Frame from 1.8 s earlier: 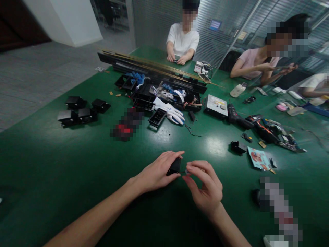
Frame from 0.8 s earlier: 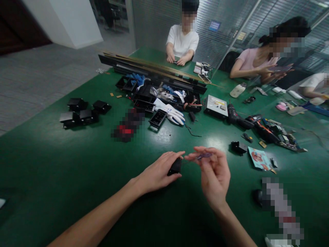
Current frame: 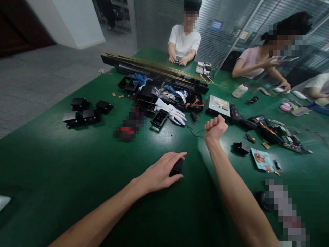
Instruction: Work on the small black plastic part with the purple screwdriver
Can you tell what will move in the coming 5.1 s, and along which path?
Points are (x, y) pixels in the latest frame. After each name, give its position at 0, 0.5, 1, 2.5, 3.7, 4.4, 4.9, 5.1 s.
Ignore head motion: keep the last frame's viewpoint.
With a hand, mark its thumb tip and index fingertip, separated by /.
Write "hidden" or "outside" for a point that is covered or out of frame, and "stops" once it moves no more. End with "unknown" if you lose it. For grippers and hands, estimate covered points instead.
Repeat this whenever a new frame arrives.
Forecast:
purple screwdriver: (204, 130) (203, 148) (189, 169) (177, 175) (184, 169) (185, 172) (192, 171) (191, 169)
left hand: (183, 177)/(189, 152) (183, 177)/(189, 153) (177, 176)/(184, 148) (177, 173)/(184, 150) (178, 177)/(186, 153) (165, 163)/(180, 147) (172, 152)/(180, 147) (178, 149)/(181, 147)
right hand: (220, 113)/(218, 126) (228, 129)/(227, 148) (215, 151)/(214, 173) (188, 169)/(198, 188) (185, 168)/(177, 172) (189, 170)/(177, 172) (191, 172)/(192, 172) (192, 170)/(191, 170)

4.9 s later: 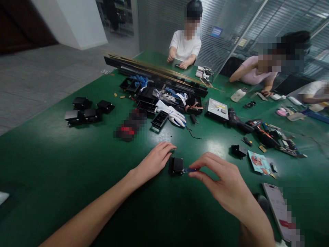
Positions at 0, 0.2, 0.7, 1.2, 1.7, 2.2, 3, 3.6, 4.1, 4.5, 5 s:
purple screwdriver: (191, 170) (190, 168) (187, 166) (185, 164) (189, 162) (189, 166) (190, 168) (188, 171) (188, 169) stops
left hand: (171, 153)/(179, 148) (177, 150)/(180, 148) (170, 149)/(178, 149) (171, 147)/(177, 145) (176, 150)/(181, 148) (176, 154)/(179, 155) (174, 156)/(177, 157) (173, 157)/(176, 158) (173, 158)/(176, 159) (174, 157)/(176, 158) (176, 158)/(176, 158)
right hand: (190, 171)/(191, 171) (191, 169)/(191, 169) (187, 170)/(179, 160) (185, 168)/(186, 160) (188, 166)/(196, 155) (186, 171)/(197, 160) (186, 170)/(197, 160) (184, 172)/(194, 165) (183, 172)/(193, 164) (184, 171)/(195, 162) (181, 169)/(195, 160)

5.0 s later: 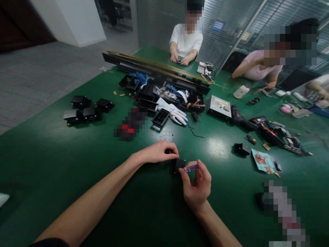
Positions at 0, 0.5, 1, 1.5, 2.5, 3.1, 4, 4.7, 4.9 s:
purple screwdriver: (190, 168) (189, 170) (187, 172) (188, 171) (185, 168) (182, 170) (180, 174) (183, 176) (182, 168)
right hand: (183, 170)/(198, 161) (182, 171)/(183, 170) (178, 171)/(181, 172) (180, 172)/(177, 171) (176, 169)/(173, 166) (177, 171)/(175, 172) (173, 172)/(176, 175) (172, 172)/(176, 176) (177, 169)/(173, 172)

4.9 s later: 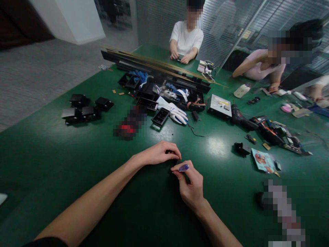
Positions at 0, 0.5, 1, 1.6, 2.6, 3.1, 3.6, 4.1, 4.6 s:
left hand: (179, 157)/(181, 160) (179, 156)/(182, 158) (188, 169)/(194, 168) (197, 176)/(193, 171) (182, 183)/(182, 171) (177, 171)/(178, 160) (180, 179)/(182, 168) (180, 172)/(180, 162) (182, 181)/(184, 170)
right hand: (177, 169)/(173, 172) (176, 169)/(174, 172) (179, 171)/(173, 171) (179, 172)/(173, 171) (179, 181)/(174, 181) (174, 182)/(176, 182) (177, 176)/(176, 177) (172, 174)/(173, 170) (173, 172)/(175, 162)

